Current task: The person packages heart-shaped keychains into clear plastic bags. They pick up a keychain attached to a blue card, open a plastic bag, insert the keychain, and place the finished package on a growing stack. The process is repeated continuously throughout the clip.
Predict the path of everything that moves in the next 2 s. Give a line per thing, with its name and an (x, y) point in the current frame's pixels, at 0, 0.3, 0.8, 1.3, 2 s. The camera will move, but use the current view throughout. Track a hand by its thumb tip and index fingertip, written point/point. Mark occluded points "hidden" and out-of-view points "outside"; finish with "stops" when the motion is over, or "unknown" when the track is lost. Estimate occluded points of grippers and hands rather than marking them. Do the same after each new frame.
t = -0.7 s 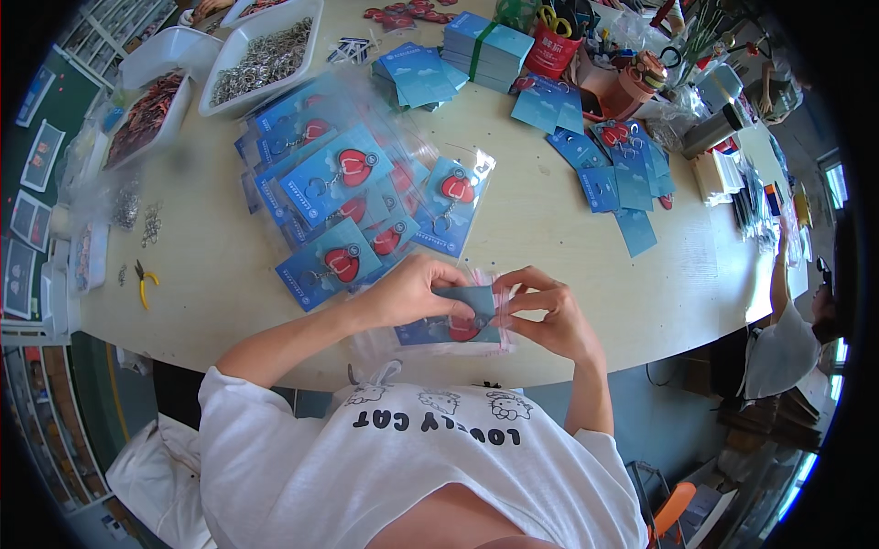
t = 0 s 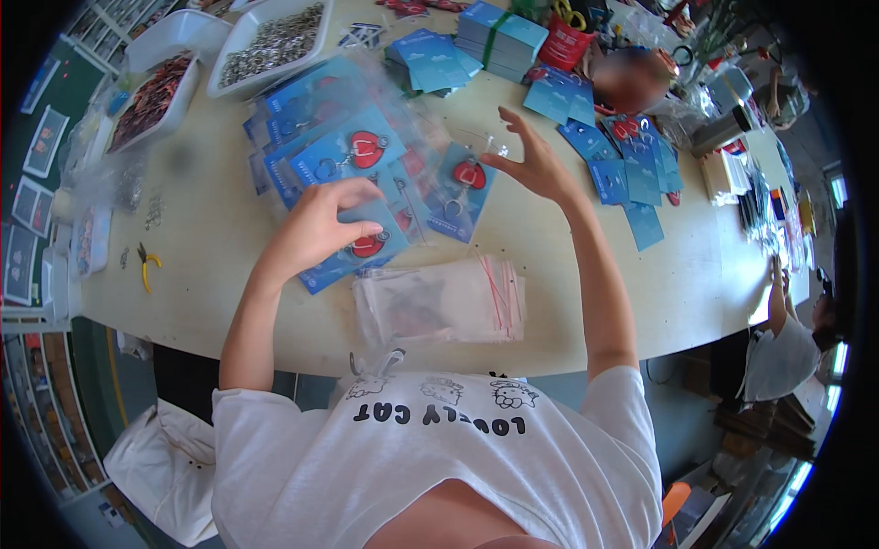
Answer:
bagged heart keychain on blue card: (461, 191) (483, 198) (378, 232) (374, 229) (362, 228)
stack of bagged heart keychains: (341, 167) (331, 161) (341, 157) (345, 147) (316, 154)
left hand: (381, 229)/(383, 205) (373, 220)/(367, 172) (359, 275)/(290, 235) (364, 252)/(304, 200) (392, 257)/(397, 210)
right hand: (487, 163)/(495, 128) (502, 160)/(500, 151) (434, 194)/(438, 187) (385, 196)/(435, 126) (359, 181)/(347, 122)

